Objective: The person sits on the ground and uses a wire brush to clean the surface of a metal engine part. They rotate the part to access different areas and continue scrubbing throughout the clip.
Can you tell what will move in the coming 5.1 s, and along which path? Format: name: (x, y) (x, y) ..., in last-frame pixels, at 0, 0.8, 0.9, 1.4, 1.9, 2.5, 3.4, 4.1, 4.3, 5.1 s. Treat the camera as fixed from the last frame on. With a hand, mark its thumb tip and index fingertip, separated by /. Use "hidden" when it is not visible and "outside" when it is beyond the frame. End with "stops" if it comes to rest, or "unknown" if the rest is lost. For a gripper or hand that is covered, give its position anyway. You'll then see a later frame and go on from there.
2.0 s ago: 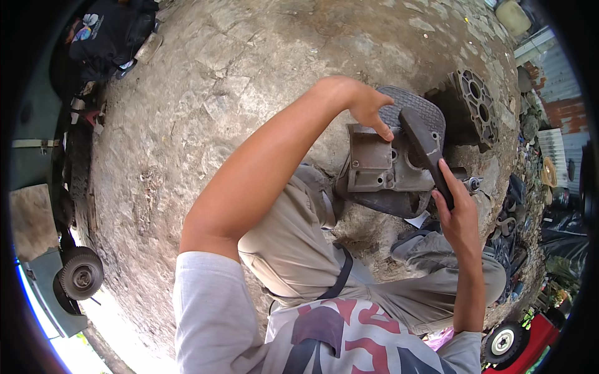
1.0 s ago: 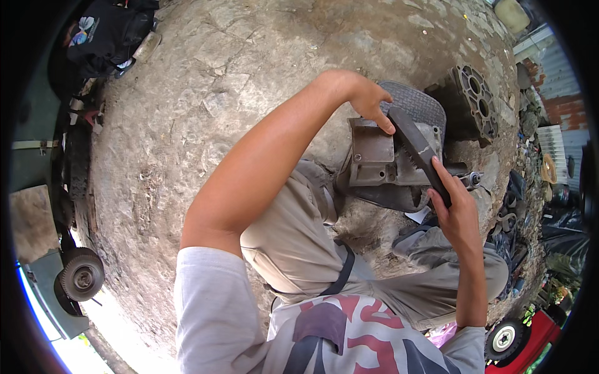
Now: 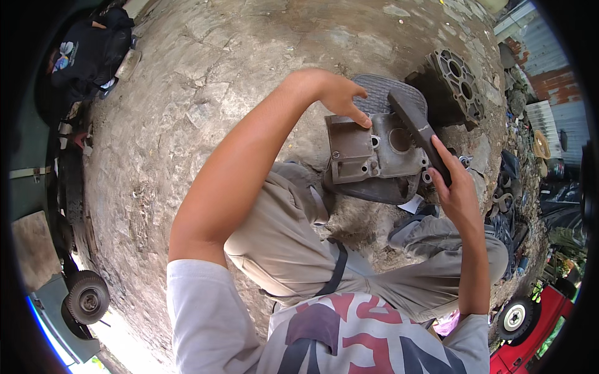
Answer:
dark wooden wire brush: (422, 131) (410, 141) (408, 146) (408, 147) (413, 131) (415, 137) (414, 138) (418, 136) (392, 150) (426, 132)
left hand: (369, 129)/(360, 94) (364, 131)/(356, 99) (365, 131)/(367, 98) (398, 139)/(404, 124) (395, 125)/(398, 101) (390, 118)/(393, 98) (344, 138)/(349, 105) (352, 135)/(349, 104) (352, 135)/(350, 104) (358, 134)/(355, 102)
right hand: (431, 173)/(435, 136) (420, 188)/(424, 150) (420, 188)/(427, 149) (414, 181)/(417, 141) (421, 174)/(421, 137) (413, 181)/(416, 144) (415, 176)/(417, 139) (416, 175)/(420, 138) (408, 183)/(409, 147) (427, 168)/(431, 132)

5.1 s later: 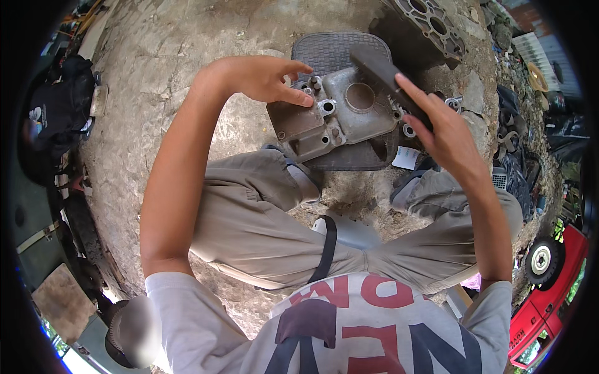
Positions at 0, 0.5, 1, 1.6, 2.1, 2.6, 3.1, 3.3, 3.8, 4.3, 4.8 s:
dark wooden wire brush: (391, 80) (365, 97) (310, 105) (310, 107) (360, 53) (368, 113) (355, 105) (341, 118) (379, 96) (376, 85) (360, 97)
left hand: (312, 104)/(307, 69) (307, 102)/(303, 68) (264, 58)/(257, 39) (263, 49)/(267, 37) (261, 52)/(272, 42) (277, 77)/(292, 58) (292, 118)/(311, 76) (297, 113)/(311, 66) (291, 116)/(301, 75) (300, 141)/(299, 88) (295, 143)/(297, 89)
right hand: (406, 122)/(396, 79) (391, 138)/(376, 96) (360, 137)/(326, 101) (356, 124)/(324, 79) (378, 104)/(360, 58) (387, 144)/(383, 98) (364, 151)/(364, 104) (353, 165)/(350, 115) (383, 146)/(384, 98) (386, 135)/(385, 88) (383, 137)/(378, 92)

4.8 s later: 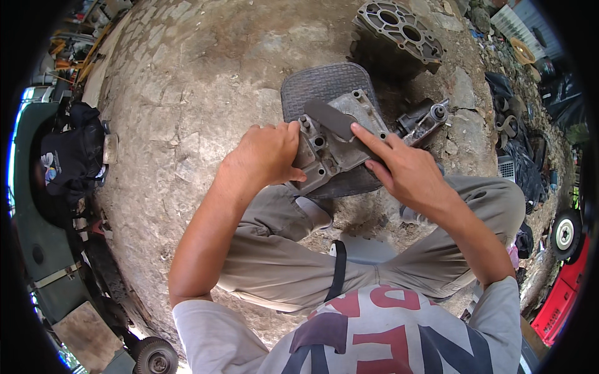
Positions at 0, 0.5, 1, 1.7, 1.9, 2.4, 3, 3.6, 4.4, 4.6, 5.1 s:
dark wooden wire brush: (344, 127) (348, 126) (369, 112) (392, 86) (386, 86) (372, 100) (377, 101) (378, 99) (351, 126) (374, 105) (375, 110)
silver metal engine cover: (325, 143) (324, 142) (324, 141) (309, 118) (306, 120) (299, 110) (320, 114) stops
left hand: (296, 178)/(289, 129) (299, 178)/(284, 139) (297, 172)/(283, 136) (278, 108)/(280, 116) (271, 113)/(279, 124) (274, 104)/(275, 100) (304, 113)/(303, 115) (296, 101)/(294, 81) (275, 109)/(277, 99) (278, 108)/(280, 100) (287, 119)/(279, 99)
right hand: (373, 160)/(359, 119) (374, 162)/(359, 123) (386, 148)/(377, 109) (403, 130)/(404, 83) (398, 131)/(399, 82) (390, 140)/(385, 94) (394, 135)/(389, 94) (390, 135)/(387, 95) (378, 161)/(370, 118) (387, 145)/(384, 103) (388, 152)/(384, 107)

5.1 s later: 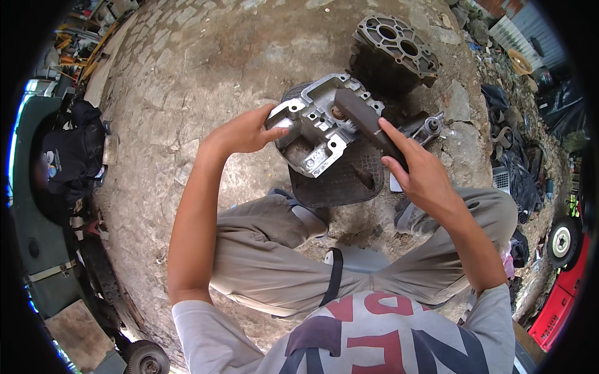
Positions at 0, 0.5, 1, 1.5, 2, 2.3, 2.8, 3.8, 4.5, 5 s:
dark wooden wire brush: (372, 124) (370, 129) (355, 141) (335, 162) (360, 139) (359, 135) (339, 161) (398, 110) (395, 110) (383, 114)
left hand: (287, 131)/(280, 110) (289, 142)/(283, 111) (286, 143)/(287, 106) stops
right hand: (383, 164)/(380, 122) (385, 166)/(381, 124) (375, 177)/(369, 133) (365, 194)/(353, 149) (378, 176)/(371, 133) (380, 171)/(372, 129) (371, 194)/(357, 148) (405, 143)/(403, 105) (401, 147)/(400, 107) (395, 154)/(390, 113)

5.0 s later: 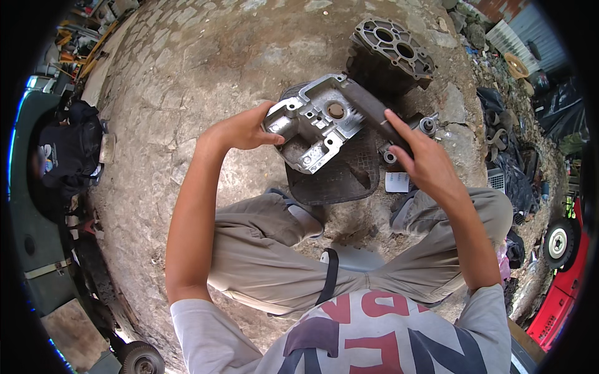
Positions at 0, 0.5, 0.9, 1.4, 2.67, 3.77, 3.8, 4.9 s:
dark wooden wire brush: (378, 113) (336, 155) (367, 130) (397, 109) (397, 112) (379, 121) (387, 117) (342, 148)
right hand: (390, 152)/(385, 112) (366, 188)/(352, 146) (386, 164)/(378, 124) (404, 143)/(400, 105) (406, 148)/(403, 109) (390, 164)/(382, 123) (395, 158)/(388, 119) (371, 182)/(355, 141)

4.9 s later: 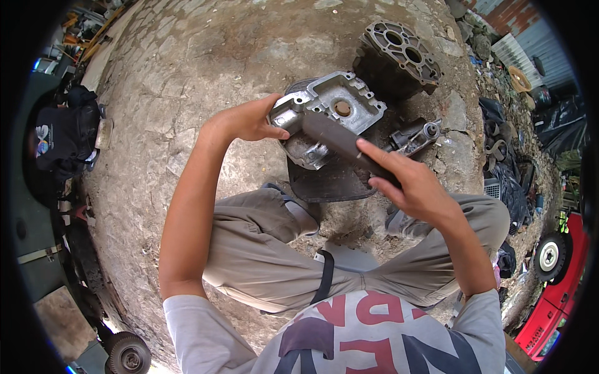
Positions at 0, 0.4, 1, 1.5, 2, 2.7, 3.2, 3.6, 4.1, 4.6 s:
dark wooden wire brush: (348, 146) (370, 132) (374, 128) (397, 115) (375, 131) (384, 122) (390, 120) (375, 131) (358, 154) (364, 147)
left hand: (284, 138)/(289, 99) (288, 135)/(288, 99) (293, 132)/(284, 103) (292, 132)/(285, 104) (299, 118)/(295, 92) (303, 114)/(316, 94) (290, 121)/(316, 104) (297, 119)/(318, 103) (292, 114)/(293, 92) (276, 106)/(280, 96)
right hand: (374, 182)/(362, 140) (388, 169)/(381, 126) (392, 167)/(385, 125) (402, 150)/(400, 111) (392, 163)/(389, 121) (396, 162)/(394, 121) (397, 162)/(394, 121) (392, 169)/(388, 128) (385, 188)/(375, 142) (387, 183)/(379, 137)

